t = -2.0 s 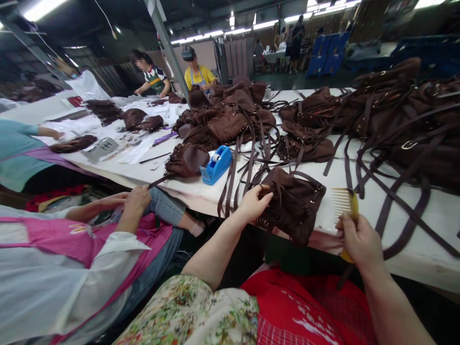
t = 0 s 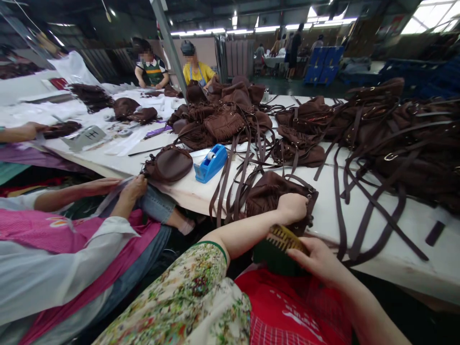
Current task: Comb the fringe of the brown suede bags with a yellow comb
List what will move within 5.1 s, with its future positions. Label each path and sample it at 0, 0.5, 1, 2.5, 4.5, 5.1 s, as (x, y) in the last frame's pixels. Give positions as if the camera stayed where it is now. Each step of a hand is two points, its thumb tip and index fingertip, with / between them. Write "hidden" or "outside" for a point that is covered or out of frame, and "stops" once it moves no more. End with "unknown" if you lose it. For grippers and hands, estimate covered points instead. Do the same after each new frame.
yellow wide-tooth comb: (295, 245) (319, 258) (290, 278) (290, 249) (339, 243) (302, 226)
left hand: (306, 211)/(307, 213) (283, 172)/(282, 174) (275, 221)/(285, 239) unknown
right hand: (293, 243)/(296, 250) (310, 260)/(307, 262) (304, 283)/(285, 271) (289, 239)/(280, 241) (335, 243)/(334, 255) (295, 229)/(298, 228)

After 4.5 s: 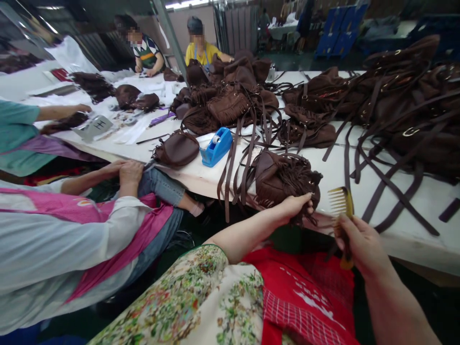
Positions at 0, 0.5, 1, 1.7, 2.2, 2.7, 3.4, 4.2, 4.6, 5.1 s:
yellow wide-tooth comb: (345, 217) (308, 203) (310, 199) (295, 192) (281, 209) (293, 206) (311, 202) (297, 221) (293, 231) (294, 206)
brown suede fringed bag: (286, 181) (281, 189) (289, 184) (294, 182) (288, 182) (296, 186) stops
left hand: (310, 196)/(313, 209) (263, 218)/(259, 225) (284, 209)/(267, 188) (278, 204)/(272, 210) (272, 183)/(282, 194) (306, 202)/(289, 206) (273, 192)/(269, 204) (295, 191)/(297, 186) stops
right hand: (340, 216)/(339, 228) (301, 206)/(303, 206) (301, 200)/(306, 200) (295, 195)/(295, 205) (284, 204)/(286, 224) unknown

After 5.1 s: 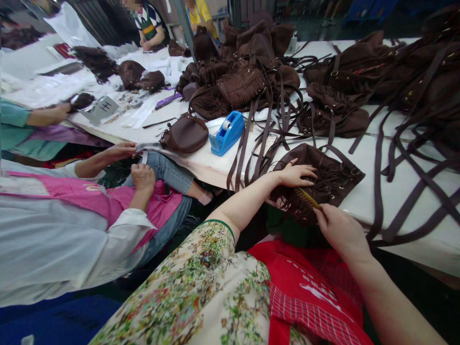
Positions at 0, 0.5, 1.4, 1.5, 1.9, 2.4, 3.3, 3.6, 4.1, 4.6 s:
yellow wide-tooth comb: (313, 204) (295, 211) (298, 234) (303, 236) (315, 230) (320, 225) (327, 208) (309, 203) (302, 206) (301, 217)
left hand: (313, 185)/(317, 180) (313, 186)/(317, 181) (313, 183)/(319, 181) (316, 180)/(321, 181) (321, 208)/(313, 222) (338, 212)/(316, 213) (290, 261)/(282, 250) (297, 194)/(299, 196) (315, 185)/(319, 170) (315, 185)/(318, 170)
right hand: (316, 211)/(319, 216) (300, 217)/(301, 221) (300, 239)/(300, 246) (305, 238)/(304, 246) (314, 238)/(308, 235) (312, 233)/(306, 226) (328, 220)/(325, 223) (311, 213)/(313, 213) (305, 213)/(310, 218) (301, 219)/(304, 229)

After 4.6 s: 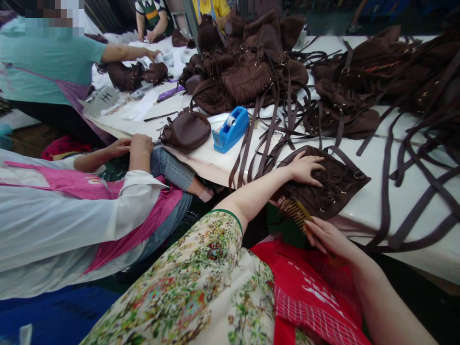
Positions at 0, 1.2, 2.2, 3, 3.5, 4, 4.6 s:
yellow wide-tooth comb: (305, 219) (327, 220) (315, 207) (294, 237) (314, 256) (329, 232) (296, 223)
left hand: (320, 187)/(324, 172) (321, 187)/(313, 189) (288, 255)/(276, 250) (276, 232)/(268, 233) (331, 238)/(314, 246) (315, 245)/(304, 239) (290, 194)/(288, 183)
right hand: (305, 222)/(307, 232) (326, 218)/(322, 228) (321, 219)/(317, 206) (310, 249)/(297, 238) (325, 261)/(309, 252) (339, 253)/(326, 243) (309, 238)/(301, 223)

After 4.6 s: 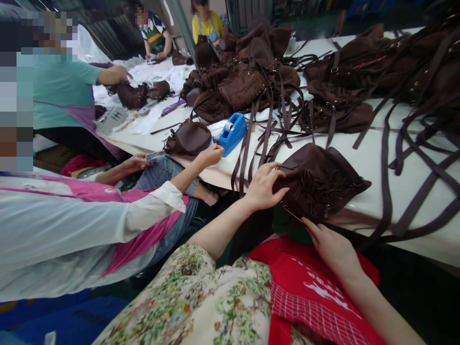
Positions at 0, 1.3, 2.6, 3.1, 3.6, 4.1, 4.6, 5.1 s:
yellow wide-tooth comb: (299, 218) (305, 194) (318, 215) (338, 223) (335, 215) (349, 202) (311, 209) (307, 225)
brown suede fringed bag: (318, 182) (323, 177) (322, 179) (326, 184) stops
left hand: (287, 189)/(284, 179) (306, 166)/(297, 163) (305, 169)/(296, 164) (310, 173)/(297, 159) (341, 181)/(319, 191) (322, 214)/(309, 206) (317, 179)/(320, 167) (314, 184)/(318, 170)
right hand: (312, 232)/(304, 219) (318, 204)/(309, 194) (332, 228)/(321, 223) (352, 232)/(336, 226) (349, 224)/(332, 217) (365, 222)/(347, 212) (324, 219)/(313, 211) (321, 233)/(311, 229)

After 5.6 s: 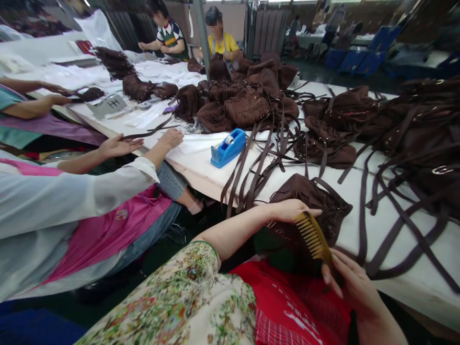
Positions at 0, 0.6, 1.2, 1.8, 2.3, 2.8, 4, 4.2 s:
yellow wide-tooth comb: (318, 245) (326, 232) (293, 244) (306, 272) (303, 260) (307, 253) (305, 239) (293, 244)
left hand: (326, 216)/(305, 226) (299, 260)/(289, 252) (302, 211)/(304, 207) (305, 213)/(306, 220) (308, 223)/(284, 221) (308, 212)/(292, 221) (302, 243)/(299, 245) (305, 212)/(308, 207)
right hand: (332, 256)/(319, 249) (336, 251)/(326, 242) (305, 256)/(296, 249) (319, 281)/(305, 278) (319, 272)/(303, 266) (320, 266)/(303, 260) (310, 250)/(304, 238) (304, 256)/(296, 248)

